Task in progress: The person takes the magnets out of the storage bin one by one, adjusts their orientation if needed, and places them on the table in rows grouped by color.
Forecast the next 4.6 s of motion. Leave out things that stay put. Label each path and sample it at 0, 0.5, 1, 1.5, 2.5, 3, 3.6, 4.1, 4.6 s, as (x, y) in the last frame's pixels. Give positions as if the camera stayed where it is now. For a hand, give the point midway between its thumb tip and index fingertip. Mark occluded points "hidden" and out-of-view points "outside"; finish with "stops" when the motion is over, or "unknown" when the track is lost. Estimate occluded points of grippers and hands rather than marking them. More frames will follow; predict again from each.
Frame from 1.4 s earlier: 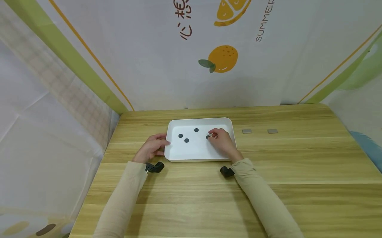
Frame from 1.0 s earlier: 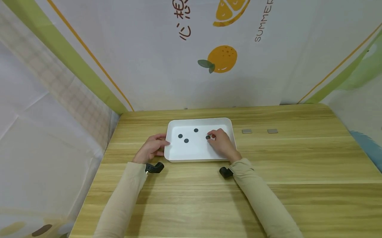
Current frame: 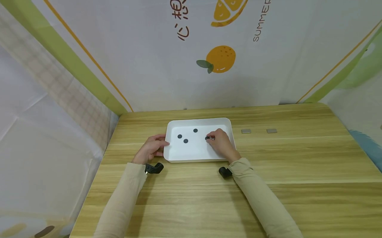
dark gray round magnet: (207, 138) (208, 139) (208, 139) (208, 138) (210, 135) (212, 134) (214, 133) (218, 132) (224, 131)
right hand: (204, 139) (204, 140) (204, 141) (205, 140) (206, 136) (208, 136) (211, 134) (215, 133) (220, 133)

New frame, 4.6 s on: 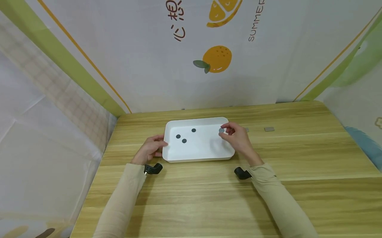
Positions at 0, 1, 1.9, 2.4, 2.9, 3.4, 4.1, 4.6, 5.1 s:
dark gray round magnet: (221, 130) (236, 128) (244, 129) (242, 132) (241, 135) stops
right hand: (218, 132) (232, 129) (240, 130) (239, 132) (238, 136) stops

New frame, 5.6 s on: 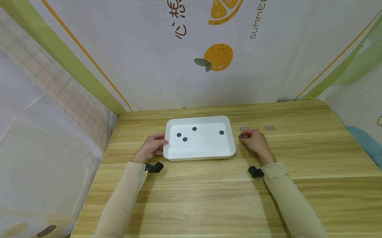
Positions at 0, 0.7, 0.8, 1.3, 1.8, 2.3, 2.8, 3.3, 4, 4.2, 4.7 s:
right hand: (238, 137) (238, 133) (237, 132) (219, 129) (195, 137) (184, 142) stops

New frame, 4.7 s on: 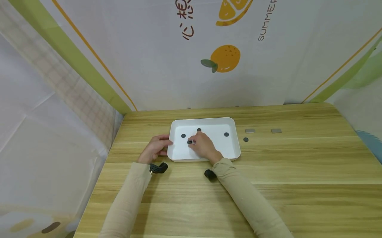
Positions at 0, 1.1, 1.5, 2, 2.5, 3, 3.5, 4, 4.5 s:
dark gray round magnet: (189, 142) (191, 144) (192, 142) (194, 138) (193, 138) (197, 137) (200, 137) (203, 137) (206, 134)
right hand: (186, 143) (187, 146) (187, 144) (189, 140) (189, 138) (193, 138) (196, 138) (199, 138) (202, 136)

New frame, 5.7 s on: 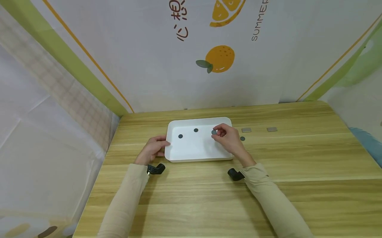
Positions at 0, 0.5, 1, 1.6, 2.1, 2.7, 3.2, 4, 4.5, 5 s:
dark gray round magnet: (214, 132) (219, 132) (224, 130) (234, 129) (241, 128) (249, 129) (252, 131) (251, 135) stops
right hand: (210, 134) (215, 133) (220, 132) (231, 130) (238, 129) (246, 129) (249, 132) (249, 136) stops

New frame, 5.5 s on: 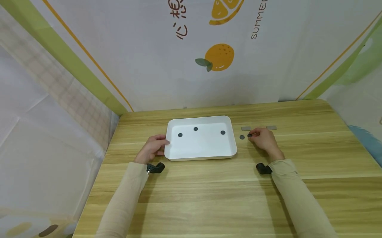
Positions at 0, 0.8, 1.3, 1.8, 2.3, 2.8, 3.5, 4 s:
right hand: (247, 136) (248, 136) (248, 135) (249, 132) (238, 123) (211, 127) (181, 139) (177, 137)

